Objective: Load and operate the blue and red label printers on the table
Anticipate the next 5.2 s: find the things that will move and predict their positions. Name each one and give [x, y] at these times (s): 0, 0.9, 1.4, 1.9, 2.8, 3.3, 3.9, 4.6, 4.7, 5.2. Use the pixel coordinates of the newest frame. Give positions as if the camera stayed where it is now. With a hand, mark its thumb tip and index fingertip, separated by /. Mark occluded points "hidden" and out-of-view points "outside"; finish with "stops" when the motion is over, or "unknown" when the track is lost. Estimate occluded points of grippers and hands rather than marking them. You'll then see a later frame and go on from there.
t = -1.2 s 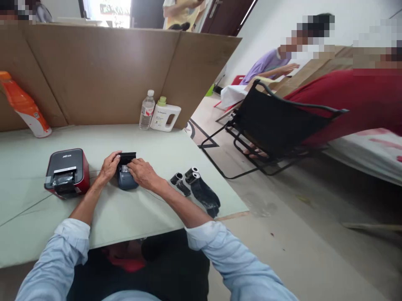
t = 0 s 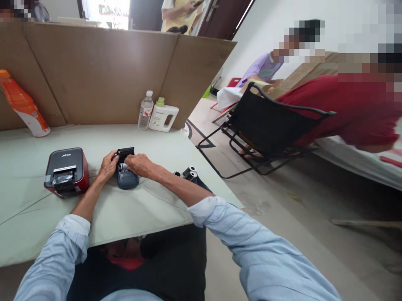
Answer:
small white label roll with black tab: [124, 166] [158, 162] stops
small black label roll: [177, 175] [177, 175] [177, 175] [177, 173] [154, 167] [125, 166] [124, 165] [126, 170] [127, 172] [129, 175]
left hand: [119, 156]/[122, 151] [120, 154]/[121, 149] [120, 153]/[121, 149] [121, 152]/[121, 148] [120, 155]/[122, 151] [120, 156]/[124, 153] [120, 157]/[124, 153] [121, 158]/[124, 153] [121, 160]/[124, 153] [120, 166]/[124, 156]
right hand: [128, 166]/[127, 165] [161, 163]/[157, 164] [167, 156]/[165, 150] [176, 180]/[181, 179] [160, 169]/[159, 174] [132, 164]/[131, 166] [126, 165]/[127, 169] [130, 172]/[128, 176] [129, 176]/[128, 180] [128, 188]/[124, 182]

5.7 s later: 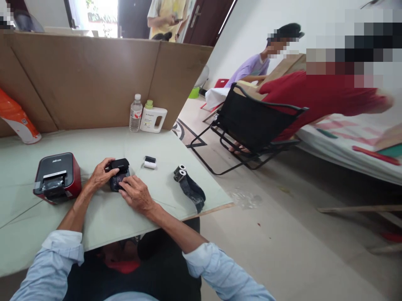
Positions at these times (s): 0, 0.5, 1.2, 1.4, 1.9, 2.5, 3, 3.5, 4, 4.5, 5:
right hand: [120, 189]/[118, 185] [128, 175]/[128, 164] [123, 178]/[125, 165] [120, 180]/[125, 164] [120, 181]/[124, 165] [118, 186]/[124, 165] stops

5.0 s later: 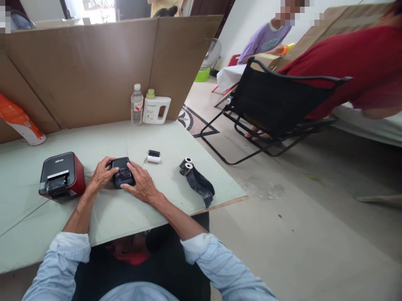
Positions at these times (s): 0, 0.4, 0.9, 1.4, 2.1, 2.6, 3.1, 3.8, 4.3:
blue label printer: [122, 172] [123, 173] [122, 171] [134, 160] [138, 160] [139, 160] [146, 154] [147, 160] [145, 164]
red and black label printer: [62, 176] [62, 176] [62, 176] [62, 176] [62, 176] [62, 176] [62, 176] [62, 176] [59, 184]
small white label roll with black tab: [153, 157] [153, 157] [153, 157] [153, 157] [150, 153] [158, 151] [162, 154] stops
left hand: [120, 169]/[117, 161] [120, 168]/[117, 159] [120, 183]/[114, 157] [133, 174]/[124, 146] [136, 173]/[129, 146] [137, 173]/[130, 147] [144, 168]/[139, 142] [138, 185]/[142, 165] [60, 203]/[51, 183]
right hand: [121, 186]/[125, 164] [121, 186]/[127, 162] [121, 188]/[126, 161] [131, 177]/[137, 152] [155, 157]/[153, 152] [154, 158]/[154, 154] [155, 160]/[151, 152] [154, 165]/[152, 155] [77, 205]/[77, 178]

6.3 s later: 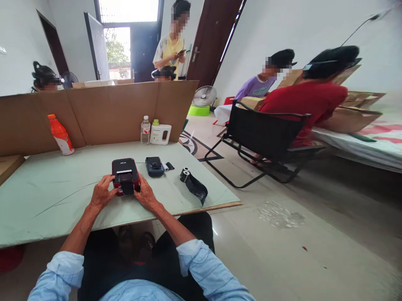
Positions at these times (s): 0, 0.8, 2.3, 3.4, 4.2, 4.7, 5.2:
red and black label printer: [126, 176] [125, 174] [124, 173] [127, 159] stops
white label roll with long black tail: hidden hidden [126, 178] [122, 148] [188, 147] [192, 160] [186, 165]
left hand: [118, 187]/[116, 177] [117, 187]/[115, 176] [114, 171]/[118, 162] [123, 160]/[123, 156] [181, 147]/[185, 145] [191, 162]/[191, 156] [183, 169]/[188, 163]
right hand: [130, 188]/[135, 170] [132, 186]/[133, 167] [135, 174]/[128, 164] [123, 138]/[129, 144] [216, 154]/[218, 156] [216, 175]/[217, 180] [207, 183]/[202, 185]

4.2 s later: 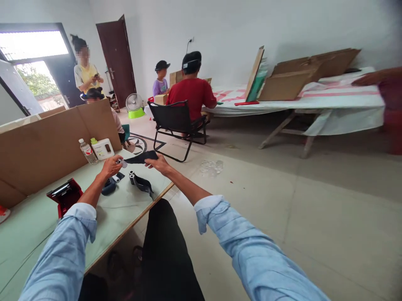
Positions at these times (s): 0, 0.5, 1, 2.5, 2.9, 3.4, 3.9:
black label roll with long tail: [133, 178] [133, 178] [137, 184] [120, 200] [106, 213] [81, 210] [78, 211]
white label roll with long black tail: [124, 162] [135, 171] [134, 176] [122, 183] stops
left hand: [120, 165]/[123, 160] [135, 173]/[135, 166] [132, 181]/[135, 173] [119, 197]/[123, 192] [93, 219]/[100, 205] [66, 214]/[73, 207] [64, 220]/[70, 212]
right hand: [143, 160]/[146, 161] [153, 175]/[156, 179] [151, 185]/[149, 188] [127, 204]/[121, 191] [107, 208]/[97, 206] [82, 205]/[74, 207] [74, 219]/[74, 214]

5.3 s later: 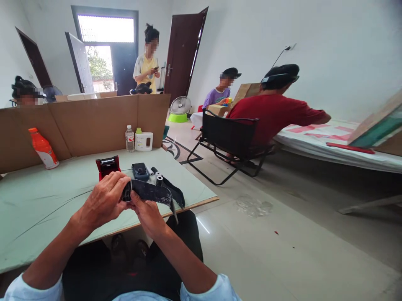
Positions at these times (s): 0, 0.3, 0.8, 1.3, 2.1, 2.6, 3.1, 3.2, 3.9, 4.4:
red and black label printer: [109, 167] [109, 167] [109, 167] [109, 167] [109, 167] [109, 167] [109, 167] [109, 167] [109, 167] [109, 181]
black label roll with long tail: [129, 191] [131, 190] [128, 186] [133, 186] [120, 170] [116, 183] [113, 184] [114, 184] [113, 186] [113, 189]
left hand: [123, 195]/[134, 183] [127, 197]/[137, 181] [124, 194]/[131, 170] [124, 191]/[134, 182] [102, 181]/[97, 175] [105, 184]/[111, 177] [106, 182]/[112, 181] [107, 182]/[112, 181] [102, 182]/[108, 182] [102, 168]/[101, 160]

